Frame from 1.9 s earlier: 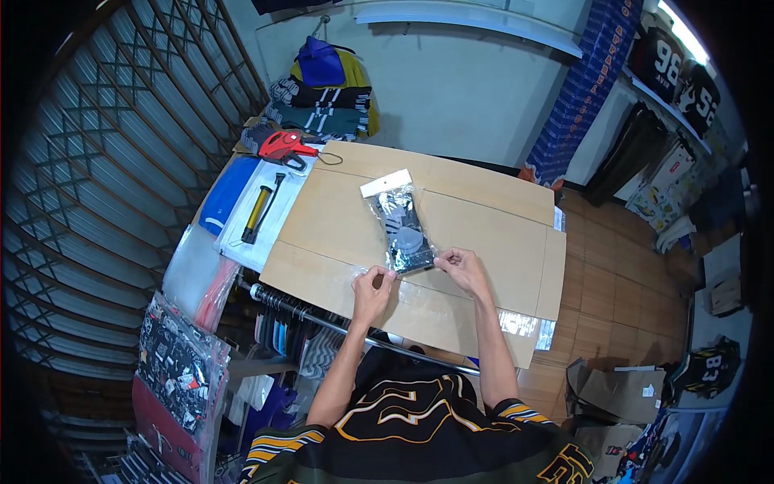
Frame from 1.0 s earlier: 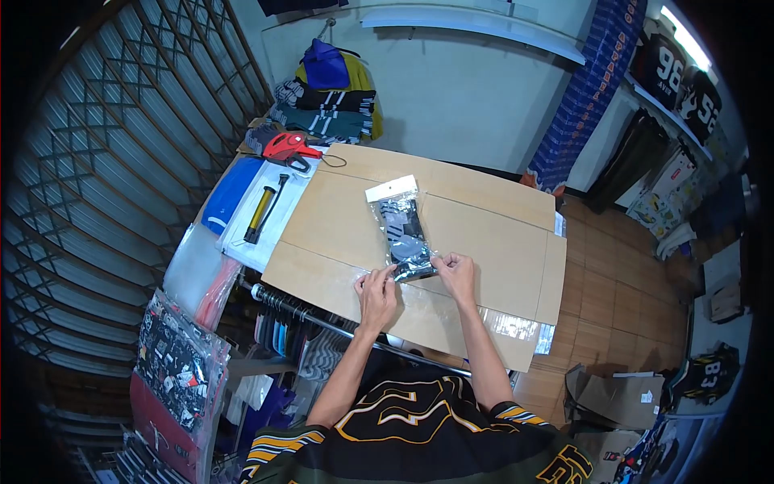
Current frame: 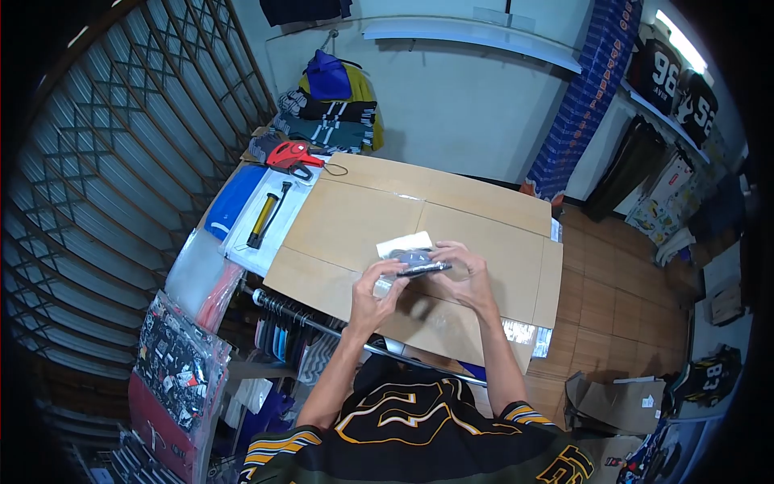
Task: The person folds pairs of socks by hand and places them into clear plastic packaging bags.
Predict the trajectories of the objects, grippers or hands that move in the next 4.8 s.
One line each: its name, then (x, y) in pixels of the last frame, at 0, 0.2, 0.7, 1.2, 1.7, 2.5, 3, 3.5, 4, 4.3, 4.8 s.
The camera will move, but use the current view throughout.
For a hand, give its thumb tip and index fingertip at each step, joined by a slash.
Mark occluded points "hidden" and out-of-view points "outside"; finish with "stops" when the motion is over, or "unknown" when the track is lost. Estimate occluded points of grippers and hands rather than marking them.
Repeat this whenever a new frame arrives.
black socks in clear plastic bag: (412, 258) (437, 288) (435, 308) (440, 308) (441, 307) (437, 309) (410, 323) (314, 402) (266, 480) outside outside
left hand: (404, 281)/(400, 271) (406, 259)/(398, 247) (397, 265)/(393, 264) (378, 270)/(372, 267) (376, 272)/(372, 269) (396, 270)/(392, 265) (371, 307)/(371, 304) (273, 407)/(274, 400) outside outside outside
right hand: (429, 274)/(437, 259) (432, 252)/(446, 227) (407, 283)/(419, 253) (402, 290)/(406, 264) (403, 290)/(406, 265) (403, 294)/(416, 255) (387, 308)/(415, 262) (292, 398)/(285, 383) outside/(225, 476) outside outside

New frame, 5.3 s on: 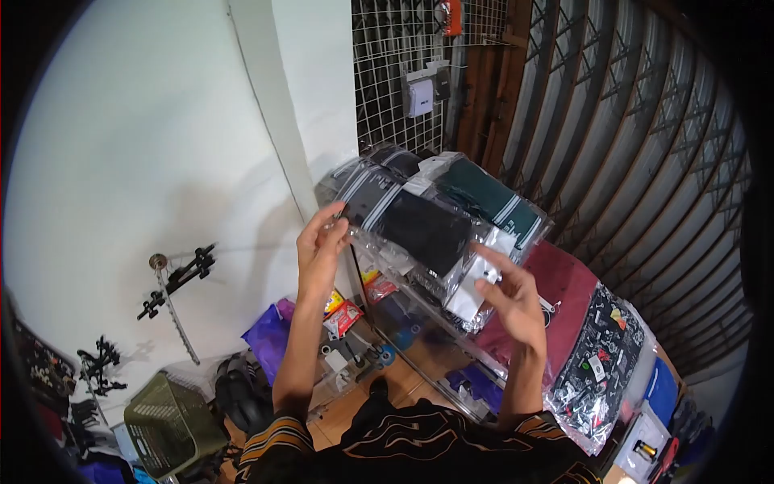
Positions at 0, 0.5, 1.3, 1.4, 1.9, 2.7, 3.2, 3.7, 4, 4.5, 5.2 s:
black socks in clear plastic bag: (417, 230) (430, 152) (436, 163) (437, 163) (434, 163) (422, 157) (422, 157) hidden hidden hidden hidden
left hand: (343, 220)/(342, 204) (378, 139)/(381, 135) (414, 162)/(407, 143) (414, 164)/(407, 145) (406, 156)/(400, 139) (361, 378)/(357, 377) (357, 380)/(354, 384) (440, 449)/(436, 448) outside outside unknown
right hand: (475, 282)/(476, 249) (464, 164)/(466, 150) (452, 178)/(461, 163) (452, 176)/(464, 161) (478, 168)/(489, 161) (395, 385)/(400, 383) (438, 450)/(436, 446) outside outside outside unknown

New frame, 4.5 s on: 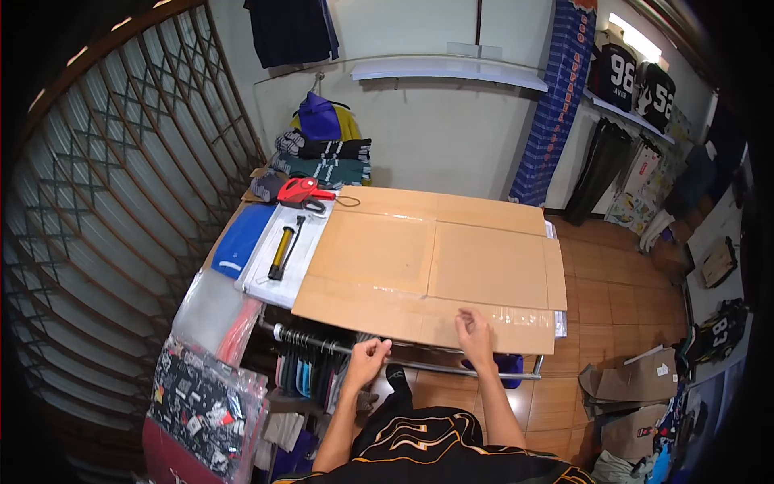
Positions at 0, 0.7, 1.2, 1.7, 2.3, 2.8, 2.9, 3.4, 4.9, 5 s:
black striped socks with grey feet: (327, 148) (327, 148) (327, 148) (327, 148) (324, 147) (318, 132) (312, 133) (317, 144) (436, 271) (442, 273)
left hand: (388, 341)/(387, 356) (374, 206)/(373, 207) (381, 170)/(377, 162) (372, 167)/(371, 154) (353, 140)/(352, 134) (314, 117)/(314, 112) (304, 111)/(304, 106) (293, 99)/(292, 94) (425, 268)/(418, 256) (428, 275)/(422, 264)
right hand: (454, 323)/(457, 315) (452, 256)/(475, 245) (451, 256)/(475, 242) (451, 259)/(476, 245) (451, 259)/(475, 243) (450, 257)/(474, 243) (450, 256)/(473, 242) (447, 257)/(469, 243) (499, 301)/(501, 283) (512, 291)/(512, 275)

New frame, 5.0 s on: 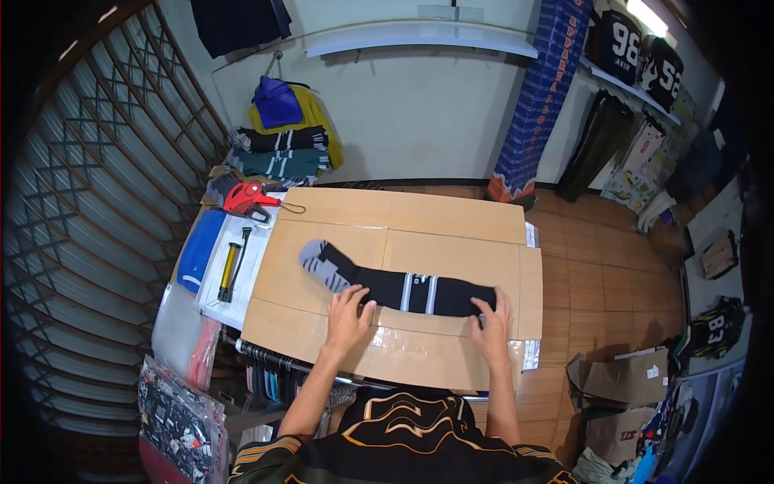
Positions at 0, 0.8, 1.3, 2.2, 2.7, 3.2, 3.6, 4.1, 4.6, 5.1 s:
black striped socks with grey feet: (397, 289) (398, 298) (401, 297) (405, 294) (408, 295) (410, 293) (403, 295) (398, 293) (382, 292) (374, 293)
left hand: (371, 303)/(365, 289) (316, 281)/(306, 277) (332, 282)/(314, 267) (408, 304)/(396, 275) (410, 284)/(407, 280) (415, 283)/(412, 279) (443, 307)/(444, 283) (444, 309)/(442, 278) (395, 298)/(391, 276) (339, 298)/(305, 285)
right hand: (473, 320)/(474, 301) (482, 302)/(492, 290) (483, 302)/(492, 290) (483, 298)/(493, 284) (474, 283)/(478, 276) (485, 285)/(504, 269) (484, 299)/(506, 289) (474, 284)/(490, 280) (426, 293)/(440, 280) (417, 302)/(437, 272)

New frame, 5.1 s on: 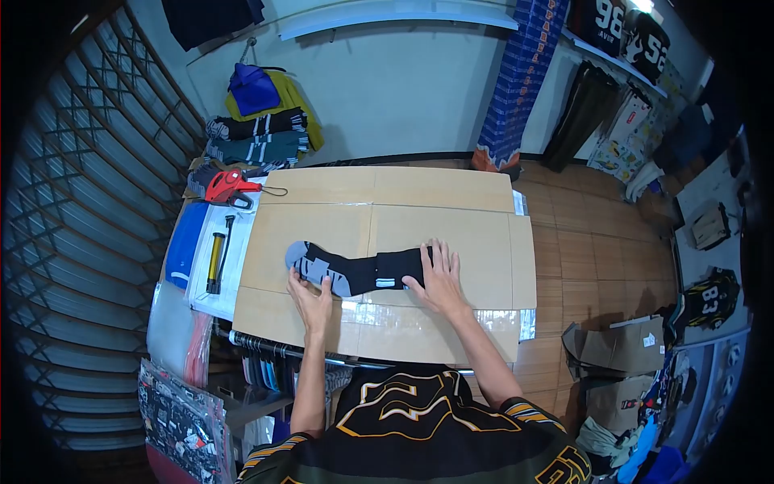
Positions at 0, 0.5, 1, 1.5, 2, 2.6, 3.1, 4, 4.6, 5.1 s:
black striped socks with grey feet: (363, 271) (357, 272) (356, 272) (386, 269) (397, 272) (391, 272) (386, 273) (385, 288) stops
left hand: (327, 279)/(292, 268) (328, 277)/(283, 267) (321, 269)/(282, 264) (365, 277)/(361, 264) (388, 296)/(391, 252) (394, 311)/(393, 266) (392, 313)/(382, 276) (285, 441)/(278, 436) (252, 433)/(249, 439) (255, 430)/(253, 437)
right hand: (407, 276)/(426, 245) (389, 295)/(390, 249) (397, 292)/(411, 250) (403, 292)/(426, 247) (406, 296)/(424, 250) (408, 295)/(413, 256) (407, 293)/(415, 254) (309, 431)/(295, 407) (337, 455)/(327, 439) (342, 457)/(335, 441)

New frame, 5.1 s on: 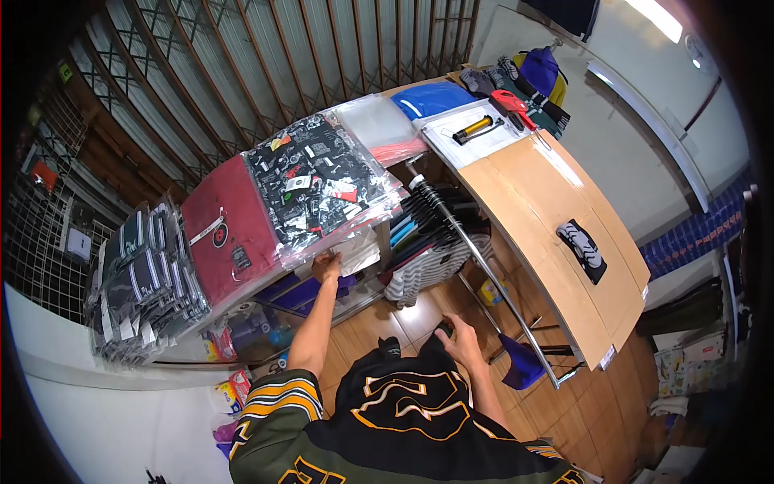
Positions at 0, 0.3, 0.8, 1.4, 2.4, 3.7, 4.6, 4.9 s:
clear plastic bag with white header: hidden (354, 253) (355, 258) (396, 300) (443, 280) (447, 297) (498, 254) (521, 231)
left hand: (339, 254)/(326, 256) (337, 252)/(329, 255) (345, 284)/(342, 281) (349, 283)/(346, 278) (393, 273)/(392, 268) (445, 282)/(444, 279) (451, 231)/(451, 228) (475, 194)/(471, 189)
right hand: (438, 332)/(446, 315) (427, 334)/(434, 317) (396, 320)/(400, 309) (431, 317)/(431, 303) (486, 306)/(501, 296) (465, 288)/(470, 282) (538, 275)/(537, 271) (559, 266)/(557, 261)

